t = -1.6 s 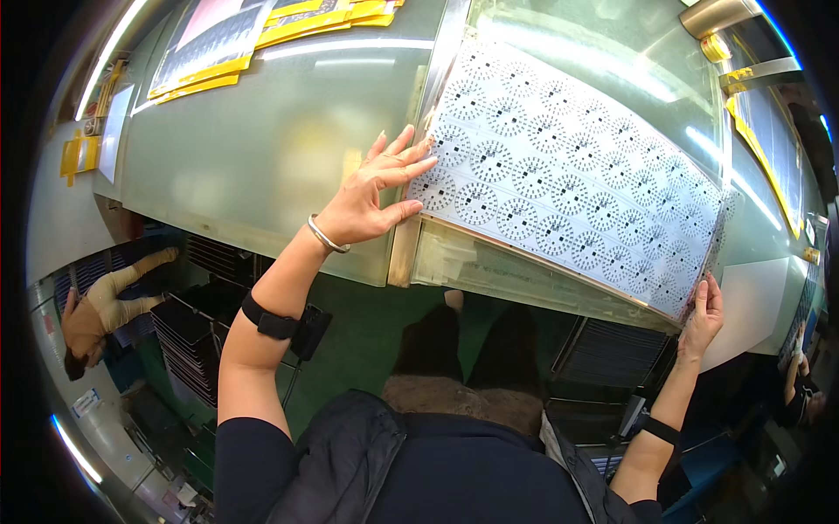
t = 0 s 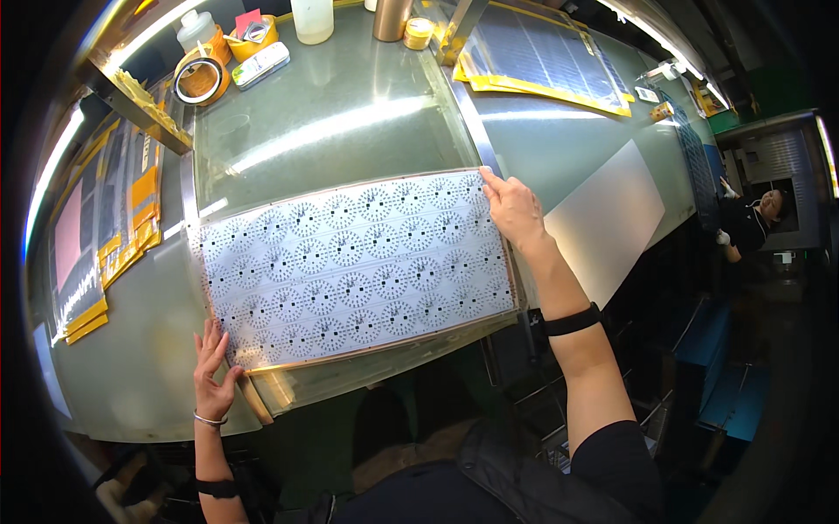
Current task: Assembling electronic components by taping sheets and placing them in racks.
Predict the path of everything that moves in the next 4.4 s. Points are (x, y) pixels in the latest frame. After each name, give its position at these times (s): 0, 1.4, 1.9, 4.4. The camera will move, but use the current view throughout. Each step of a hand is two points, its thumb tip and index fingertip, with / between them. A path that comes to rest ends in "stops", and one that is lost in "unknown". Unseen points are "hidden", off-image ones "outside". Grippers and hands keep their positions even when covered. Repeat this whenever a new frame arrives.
white panel with patterned film taped on: (357, 269) (352, 251) (359, 257) hidden
right hand: (487, 188)/(483, 172) (472, 284)/(483, 231) (481, 296)/(488, 246) (578, 475)/(576, 466)

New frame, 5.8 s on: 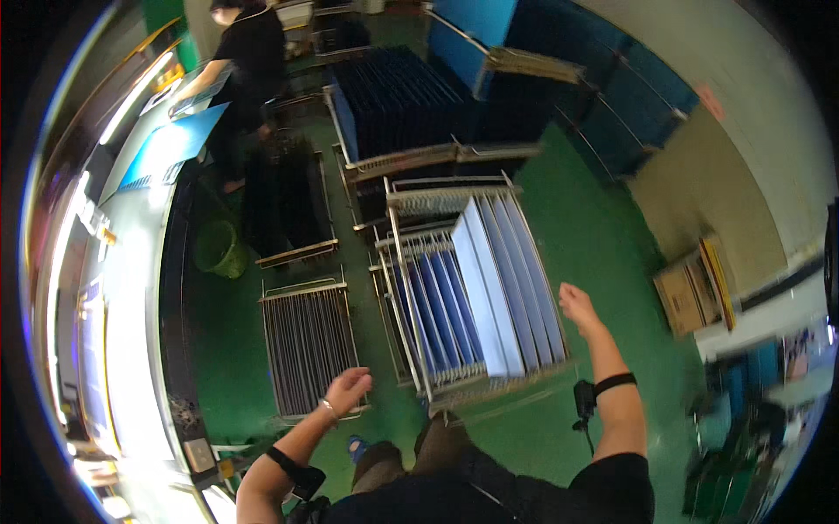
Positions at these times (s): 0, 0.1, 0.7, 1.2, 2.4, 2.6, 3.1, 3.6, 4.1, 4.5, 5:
metal slotted rack with white panels: (478, 288) (478, 288) (453, 303) (304, 329) (303, 336) stops
left hand: (367, 378)/(367, 372) (390, 363)/(384, 356) (376, 333)/(389, 343) (242, 365)/(251, 374) (254, 362)/(250, 366) (303, 397)/(304, 396) (256, 497)/(255, 492) outside unknown
right hand: (560, 290)/(559, 288) (560, 282)/(561, 282) (534, 264)/(522, 272) (383, 298)/(381, 306) (369, 330)/(377, 323) (378, 358)/(379, 352) (304, 388)/(302, 382) (246, 432)/(243, 428) (233, 451)/(229, 442) (183, 436)/(180, 432) (186, 435)/(162, 414)

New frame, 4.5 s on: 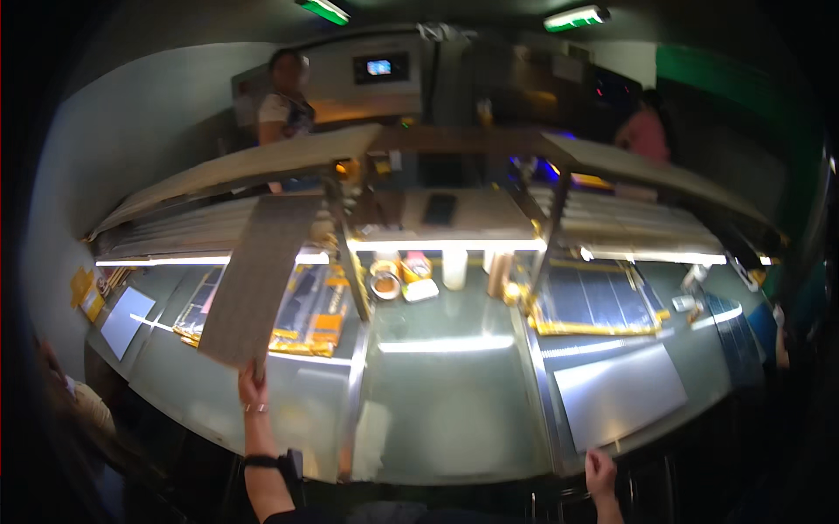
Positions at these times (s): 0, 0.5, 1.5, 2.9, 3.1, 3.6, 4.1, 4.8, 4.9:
white panel with silver metal back: (620, 396) (617, 396) (553, 353) (588, 440) stops
white copper-edged panel: (260, 278) (293, 424) (300, 438) (486, 434) (482, 432) (479, 431) (471, 430) (498, 446) (503, 450)
clear film with black circular patterns: (260, 278) (293, 424) (300, 438) (486, 434) (482, 432) (479, 431) (471, 430) (460, 416) (458, 414)
left hand: (249, 364)/(247, 355) (292, 498)/(298, 497) (282, 502)/(280, 495) outside/(462, 516) outside/(452, 512) outside/(443, 519) (443, 497)/(435, 493) (407, 402)/(409, 403) (409, 390)/(410, 391)
right hand: (590, 458)/(591, 453) (577, 448)/(592, 417) (664, 381)/(658, 372) (479, 461)/(476, 454) (477, 461)/(473, 455) (476, 461)/(472, 453) (480, 466)/(462, 468) (536, 453)/(533, 443) (541, 452)/(538, 442)

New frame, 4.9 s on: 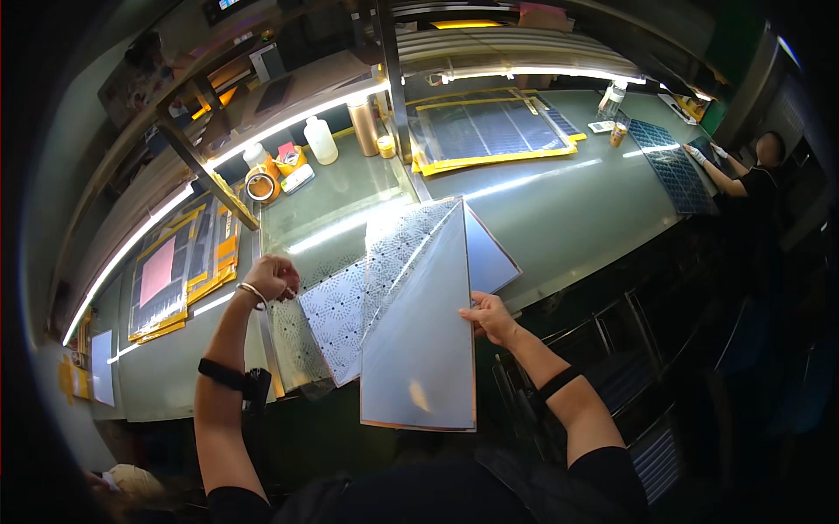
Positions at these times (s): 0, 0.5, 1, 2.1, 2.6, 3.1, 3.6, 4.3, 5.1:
white copper-edged panel: (418, 317) (448, 319) (625, 302) (609, 354) (609, 350) (604, 346) (603, 339) (588, 336) hidden
clear film with black circular patterns: (354, 291) (355, 283) (287, 279) (284, 309) (284, 312) (285, 309) (292, 310) (265, 304) (325, 281)
left hand: (295, 282)/(297, 283) (278, 244)/(279, 250) (198, 308)/(203, 308) (233, 366)/(235, 366) (234, 367)/(235, 366) (230, 366)/(231, 365) (238, 365)/(240, 365) (211, 352)/(213, 350) (249, 342)/(249, 333)
right hand: (461, 310)/(455, 300) (497, 325)/(491, 315) (659, 342)/(662, 333) (615, 360)/(617, 353) (618, 354)/(619, 348) (617, 347)/(617, 339) (619, 337)/(618, 327) (597, 331)/(598, 341) (581, 333)/(581, 341)

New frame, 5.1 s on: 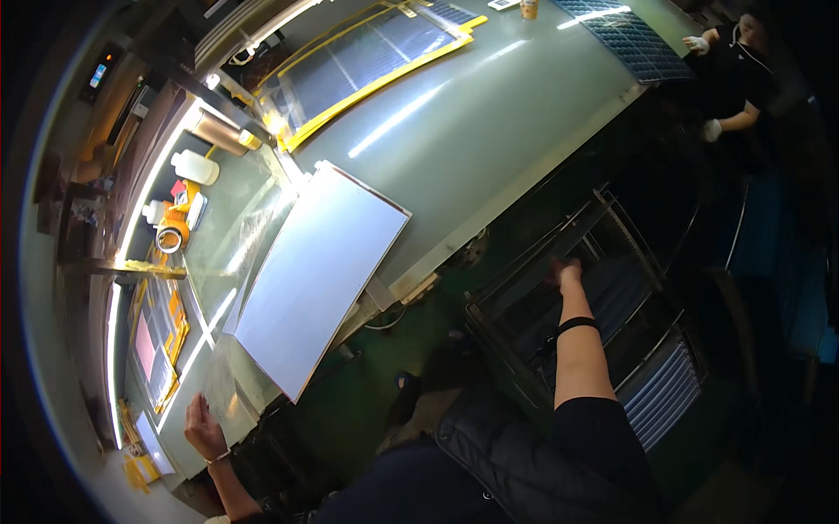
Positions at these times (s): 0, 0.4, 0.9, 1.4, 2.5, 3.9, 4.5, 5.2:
white panel with silver metal back: (319, 272) (319, 272) (319, 272) (321, 284) (292, 289) (306, 278) (309, 278) (324, 280)
clear film with black circular patterns: (236, 314) (223, 298) (339, 315) (353, 256) (335, 295) (304, 279) (306, 279) (327, 279)
left hand: (200, 402)/(197, 394) (196, 412)/(194, 397) (319, 418)/(305, 405) (307, 400)/(318, 385) (302, 373)/(305, 368) (284, 372)/(268, 350) (289, 374)/(272, 351) (306, 375)/(289, 355)
right hand: (551, 255)/(555, 261) (526, 251)/(527, 243) (418, 303)/(415, 289) (463, 267)/(464, 237) (298, 260)/(283, 234) (421, 191)/(419, 184) (425, 191)/(424, 187) (400, 188)/(401, 165)

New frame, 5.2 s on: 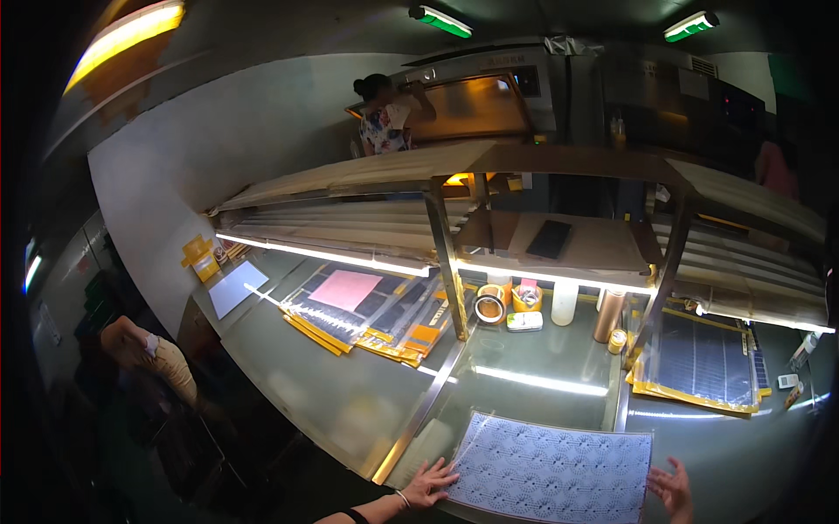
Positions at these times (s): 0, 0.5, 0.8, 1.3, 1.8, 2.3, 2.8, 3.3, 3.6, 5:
right hand: (659, 476)/(666, 459) (643, 434)/(648, 421) (644, 437)/(647, 426) (645, 434)/(646, 422) (644, 439)/(647, 429) (646, 434)/(648, 428) (648, 422)/(652, 405) (644, 436)/(647, 424) (646, 435)/(648, 425) (633, 457)/(653, 434)

